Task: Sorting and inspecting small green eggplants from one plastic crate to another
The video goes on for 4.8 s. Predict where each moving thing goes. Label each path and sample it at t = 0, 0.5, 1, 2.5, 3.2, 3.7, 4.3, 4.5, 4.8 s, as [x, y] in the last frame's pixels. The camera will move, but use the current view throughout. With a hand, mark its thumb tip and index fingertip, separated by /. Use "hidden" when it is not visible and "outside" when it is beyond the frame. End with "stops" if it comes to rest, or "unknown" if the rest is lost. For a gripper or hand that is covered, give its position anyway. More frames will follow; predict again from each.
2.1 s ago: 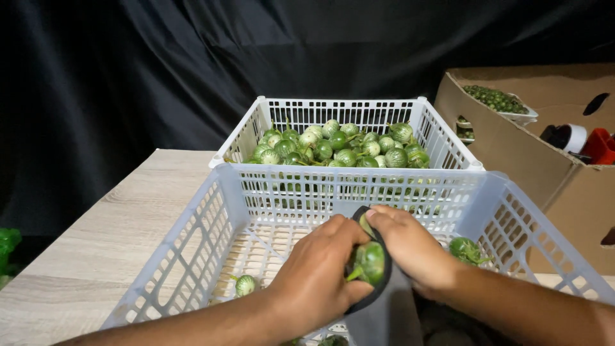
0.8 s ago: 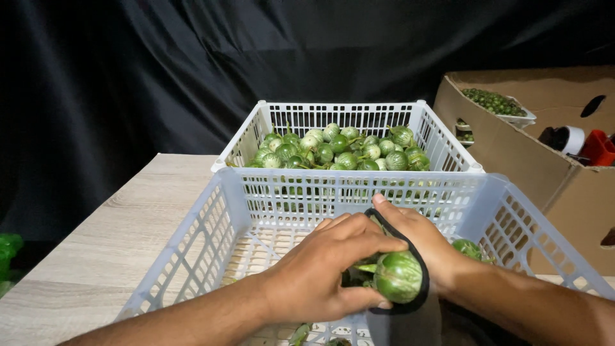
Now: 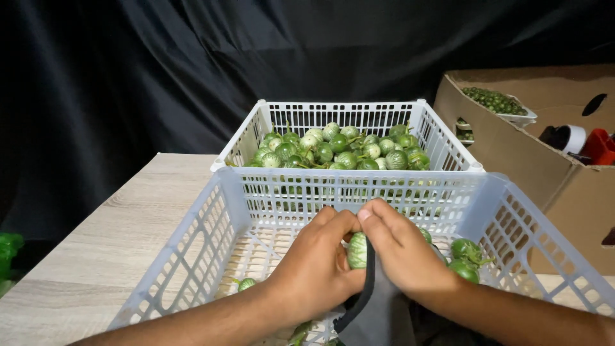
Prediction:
gray cloth with black trim: [380, 309] [389, 302] [384, 300] [393, 310] [389, 311] [377, 296] [389, 294] [391, 291] [384, 298]
striped green eggplant: [359, 251] [372, 236] [367, 234] [379, 260] [373, 249] [353, 232] [374, 240] [375, 235] [364, 233]
left hand: [358, 269]/[363, 241] [378, 258]/[379, 213] [375, 253]/[366, 222] [384, 283]/[380, 242] [386, 277]/[360, 247] [354, 245]/[355, 217] [372, 254]/[372, 235] [374, 259]/[364, 221] [372, 248]/[349, 237]
right hand: [362, 213]/[362, 231] [384, 199]/[369, 201] [378, 200]/[369, 213] [372, 206]/[361, 220] [369, 201]/[373, 225] [369, 205]/[372, 194] [376, 206]/[379, 215] [381, 195]/[381, 208] [375, 192]/[369, 213]

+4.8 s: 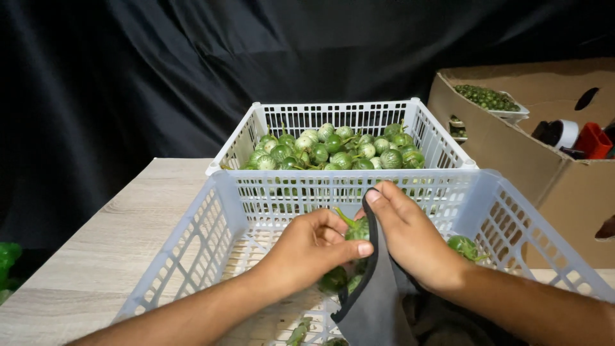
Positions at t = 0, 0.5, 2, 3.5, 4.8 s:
gray cloth with black trim: [381, 298] [393, 304] [383, 305] [381, 307] hidden
striped green eggplant: [358, 234] [367, 268] [350, 232] [336, 207] [361, 118]
left hand: [367, 249]/[344, 238] [376, 288]/[375, 262] [353, 254]/[337, 231] [346, 210]/[332, 198] [369, 116]/[356, 122]
right hand: [369, 192]/[364, 213] [363, 208]/[372, 224] [355, 204]/[332, 233] [339, 239]/[345, 283] unknown

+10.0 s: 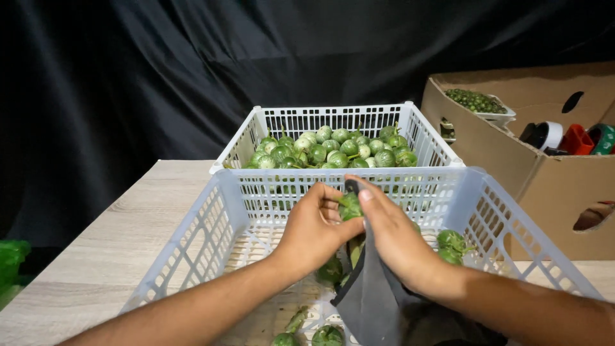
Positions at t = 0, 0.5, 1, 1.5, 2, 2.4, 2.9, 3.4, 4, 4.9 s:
gray cloth with black trim: [382, 293] [403, 292] [383, 302] [407, 294] [391, 298] [407, 293] [389, 292] [380, 298] [397, 296] [394, 292]
round green eggplant: [351, 208] [372, 215] [350, 218] [374, 218] [356, 216] [372, 216] [354, 206] [343, 212] [367, 229] [354, 215]
left hand: [362, 224]/[346, 204] [382, 243]/[365, 203] [367, 233]/[349, 203] [375, 245]/[365, 201] [367, 238]/[356, 204] [363, 238]/[375, 195] [352, 221]/[349, 185] [356, 229]/[334, 219] [369, 251]/[366, 208] [363, 237]/[339, 204]
right hand: [365, 190]/[355, 175] [379, 178]/[370, 197] [358, 200]/[338, 179] [381, 183]/[368, 202] [366, 192]/[345, 187] [381, 183]/[366, 199] [371, 187]/[350, 172] [352, 208]/[343, 178] [367, 197]/[359, 209] [359, 194]/[336, 187]

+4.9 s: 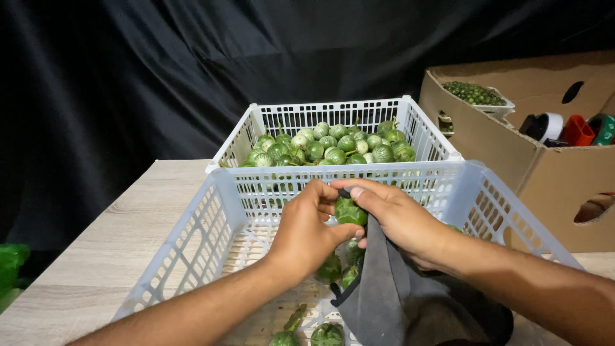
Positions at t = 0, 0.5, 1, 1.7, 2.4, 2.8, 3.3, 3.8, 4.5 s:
gray cloth with black trim: [392, 288] [399, 288] [407, 294] [410, 298] [405, 292] [402, 285] [405, 299] [401, 299] [395, 292]
round green eggplant: [351, 211] [365, 213] [367, 218] [365, 221] [355, 201] [343, 187] [370, 219] [364, 216] [358, 202]
left hand: [361, 234]/[336, 200] [372, 240]/[352, 205] [370, 243]/[368, 199] [370, 243]/[368, 199] [368, 223]/[348, 188] [354, 210]/[332, 176] [371, 241]/[369, 204] [375, 236]/[351, 215] [370, 223]/[337, 203]
right hand: [355, 191]/[332, 184] [364, 178]/[357, 192] [371, 171]/[364, 192] [373, 182]/[362, 207] [372, 174]/[353, 222] [393, 158]/[368, 197] [378, 168]/[369, 219] [376, 183]/[364, 212] [375, 173]/[372, 230]

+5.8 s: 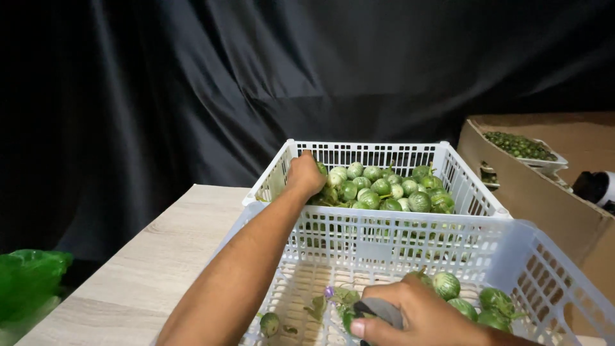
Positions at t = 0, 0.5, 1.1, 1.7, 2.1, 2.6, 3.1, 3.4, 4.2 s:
gray cloth with black trim: [379, 315] [379, 315] outside [421, 330] [422, 321] [400, 324] [411, 317] [404, 321] [407, 322]
small pale green eggplant: [269, 324] [269, 324] hidden hidden [396, 245] [383, 257] [393, 255] [387, 256] [381, 244]
left hand: [320, 178]/[310, 162] [306, 170]/[300, 161] [294, 324]/[292, 309] [323, 276]/[317, 262] [399, 255]/[395, 230] [391, 269]/[376, 253] [393, 271]/[389, 251] [388, 269]/[384, 252] [386, 259]/[375, 238]
right hand: [351, 321]/[383, 330] [355, 327]/[376, 333] [374, 283]/[364, 275] [401, 231]/[401, 242] [416, 213]/[401, 239] [393, 247]/[387, 238] [415, 232]/[399, 245] [399, 243]/[390, 260] [397, 237]/[378, 217]

